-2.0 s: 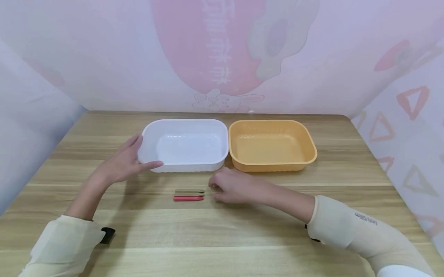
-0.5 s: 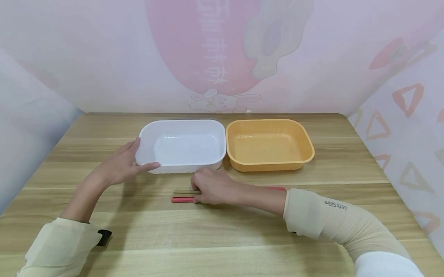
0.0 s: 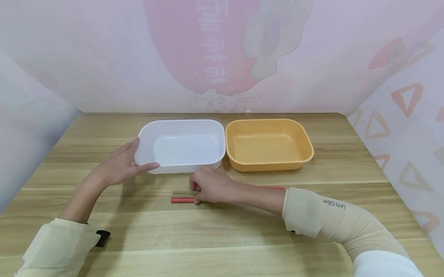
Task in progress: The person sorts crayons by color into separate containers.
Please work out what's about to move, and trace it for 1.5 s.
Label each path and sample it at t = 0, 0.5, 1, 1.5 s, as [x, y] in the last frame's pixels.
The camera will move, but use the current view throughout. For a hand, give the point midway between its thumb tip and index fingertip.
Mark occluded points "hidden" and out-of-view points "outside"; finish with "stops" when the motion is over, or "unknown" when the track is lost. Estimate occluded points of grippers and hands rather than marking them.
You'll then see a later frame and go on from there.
tan crayon: [187, 192] [186, 191] [183, 190] [183, 181]
right hand: [187, 197] [186, 191] [184, 187] [185, 181]

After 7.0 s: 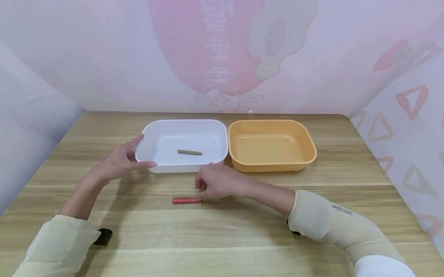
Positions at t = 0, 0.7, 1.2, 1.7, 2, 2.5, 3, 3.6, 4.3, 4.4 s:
tan crayon: [187, 196] [187, 196] [187, 196] [187, 196] [187, 196] [187, 197] [187, 195] [184, 186] [186, 158] [188, 156]
right hand: [191, 195] [190, 201] [191, 199] [189, 199] [189, 200] [188, 198] [187, 194] [186, 185] [189, 160] [189, 157]

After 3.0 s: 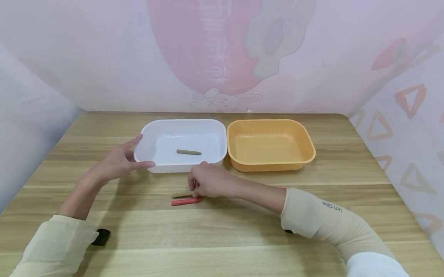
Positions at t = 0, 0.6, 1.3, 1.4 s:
tan crayon: [186, 195] [183, 186] [185, 158] [187, 156]
right hand: [186, 194] [185, 185] [188, 160] [188, 157]

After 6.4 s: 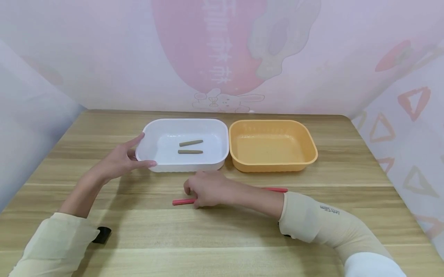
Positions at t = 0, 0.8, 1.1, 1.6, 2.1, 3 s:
red crayon: [187, 202] [188, 200] [188, 199] [187, 192] [188, 180] [193, 155]
right hand: [185, 201] [188, 198] [188, 199] [187, 193] [190, 180] [193, 156]

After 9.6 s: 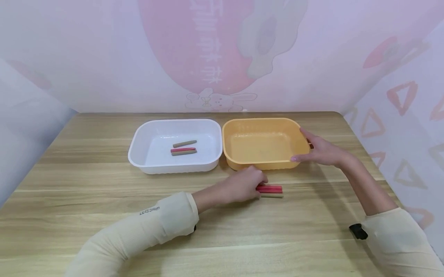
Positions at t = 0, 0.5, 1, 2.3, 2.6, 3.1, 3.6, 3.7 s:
red crayon: [270, 187] [270, 187] [270, 187] [268, 187] [268, 188] [274, 181] [270, 153] [269, 148]
left hand: [251, 193] [253, 193] [254, 191] [250, 185] [250, 187] [255, 179] [252, 155] [251, 151]

